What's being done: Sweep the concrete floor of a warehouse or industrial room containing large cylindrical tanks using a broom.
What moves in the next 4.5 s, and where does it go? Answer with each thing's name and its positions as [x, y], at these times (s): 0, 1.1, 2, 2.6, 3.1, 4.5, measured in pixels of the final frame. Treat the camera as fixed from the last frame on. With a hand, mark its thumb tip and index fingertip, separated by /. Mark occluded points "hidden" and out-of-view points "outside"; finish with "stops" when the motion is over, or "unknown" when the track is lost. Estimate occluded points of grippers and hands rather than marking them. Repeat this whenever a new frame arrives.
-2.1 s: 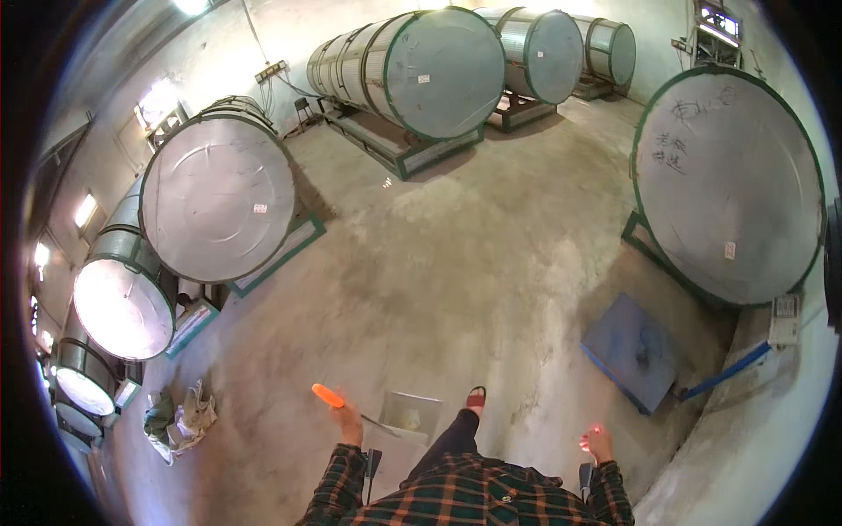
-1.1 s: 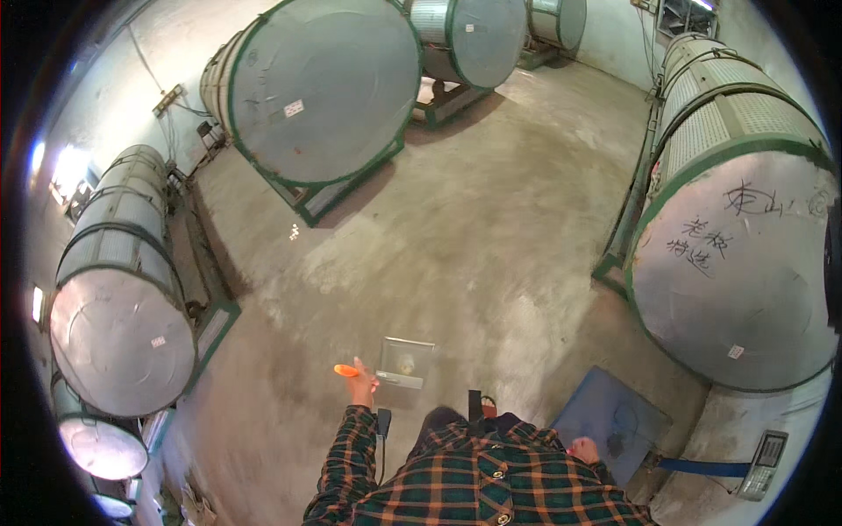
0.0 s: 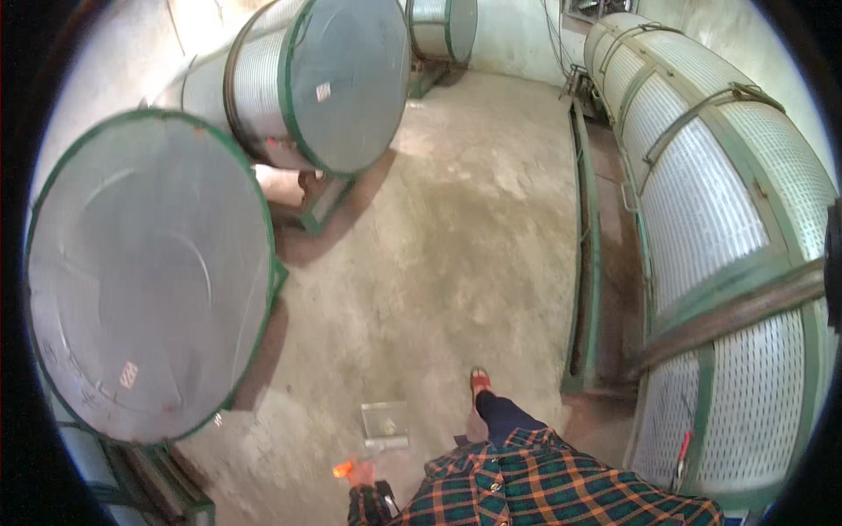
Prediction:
metal dustpan with long orange-tipped handle: [384, 427] hidden hidden [420, 67] hidden hidden
left hand: [353, 457]/[358, 459] [410, 198]/[412, 202] [441, 132]/[441, 136] [433, 88]/[433, 93] [406, 92]/[407, 96] [309, 84]/[310, 87]
right hand: [471, 408]/[471, 419] [567, 257]/[564, 261] [513, 112]/[515, 114] [494, 89]/[494, 91] [447, 73]/[449, 74] [349, 69]/[351, 69]

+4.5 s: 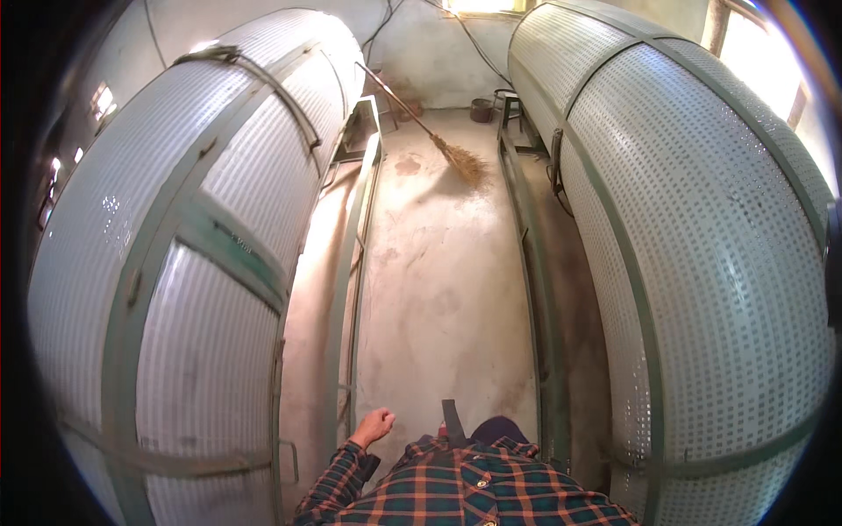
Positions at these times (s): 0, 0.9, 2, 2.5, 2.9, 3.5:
straw broom with wooden handle: [425, 129] [425, 129] [399, 138] [411, 128] [409, 179] [407, 210]
left hand: [392, 417]/[391, 420] [401, 213]/[402, 222] [367, 87]/[361, 95] [389, 71]/[393, 78] [370, 74]/[384, 80] [415, 109]/[420, 114]
right hand: [554, 436]/[552, 445] [497, 227]/[496, 229] [487, 152]/[488, 154] [451, 133]/[450, 145] [420, 139]/[420, 140] [386, 170]/[392, 175]

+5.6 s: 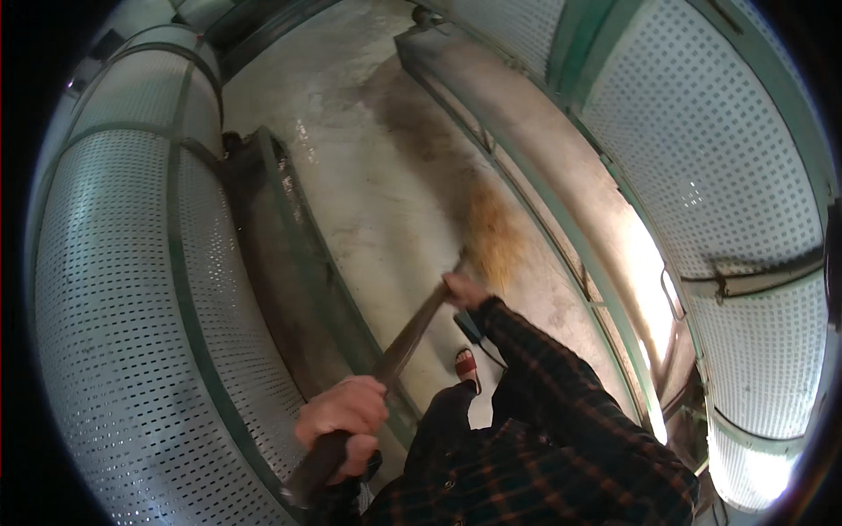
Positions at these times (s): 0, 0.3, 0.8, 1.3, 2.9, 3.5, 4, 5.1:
straw broom with wooden handle: [424, 316] [364, 283] [463, 445] outside outside outside [482, 440] outside
left hand: [384, 445]/[372, 430] [248, 510]/[276, 478] unknown
right hand: [440, 275]/[437, 282] [385, 242]/[382, 251] [465, 407]/[466, 411] [559, 500]/[570, 493] outside/[580, 525] [525, 510]/[534, 507] [419, 364]/[424, 365] outside

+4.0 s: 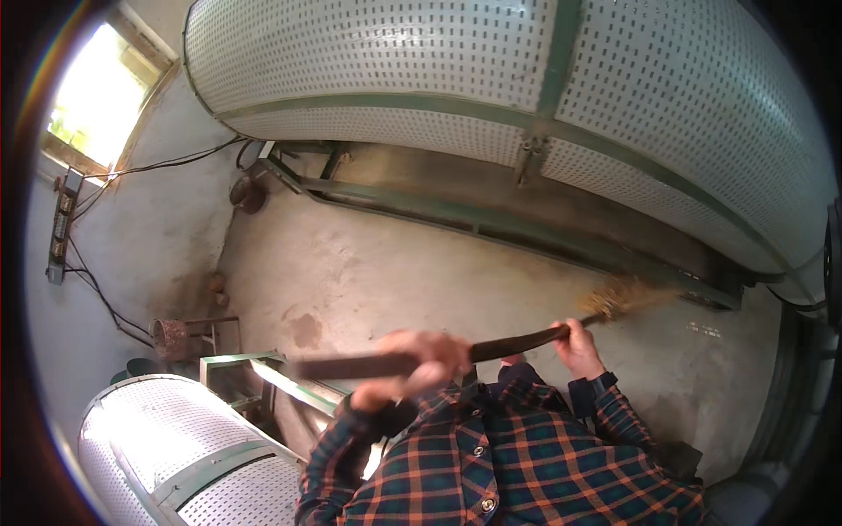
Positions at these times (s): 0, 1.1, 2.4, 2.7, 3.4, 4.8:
straw broom with wooden handle: [526, 342] [247, 258] [499, 260] [407, 227] [571, 270] [649, 277]
left hand: [440, 372]/[435, 373] [222, 343]/[206, 341] [372, 203]/[377, 199] [238, 165]/[267, 152] [640, 278]/[644, 257] [705, 283]/[706, 270]
right hand: [568, 321]/[564, 323] [267, 241]/[266, 248] [547, 273]/[546, 275] [408, 241]/[407, 246] [530, 266]/[534, 272] [610, 275]/[610, 282]

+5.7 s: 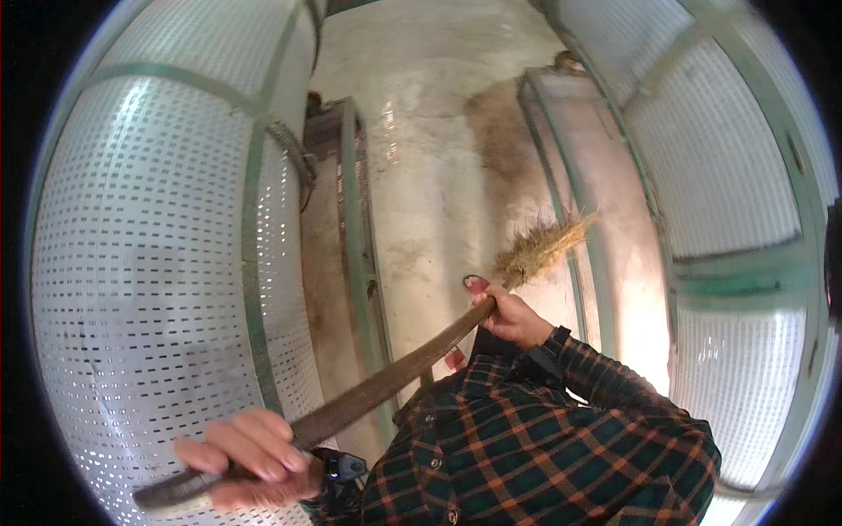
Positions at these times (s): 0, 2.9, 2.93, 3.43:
straw broom with wooden handle: [447, 339] [429, 60] [419, 57] [427, 33]
left hand: [245, 491]/[229, 462] [332, 0]/[329, 11] outside/[340, 9] outside
right hand: [486, 286]/[482, 293] [450, 103]/[449, 106] [453, 93]/[451, 97] [451, 68]/[449, 73]

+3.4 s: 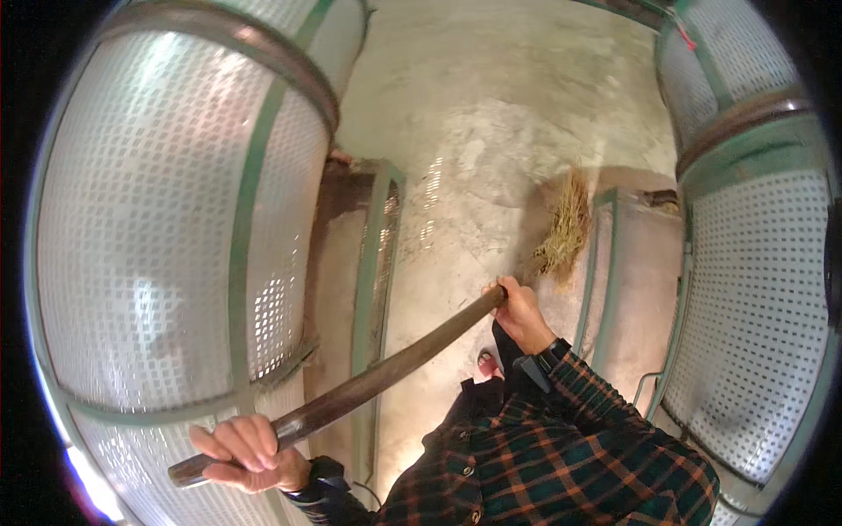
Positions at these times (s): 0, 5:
straw broom with wooden handle: [454, 329] [437, 318]
left hand: [213, 472]/[230, 457] [428, 483]/[411, 476]
right hand: [499, 276]/[494, 282] [446, 267]/[448, 267]

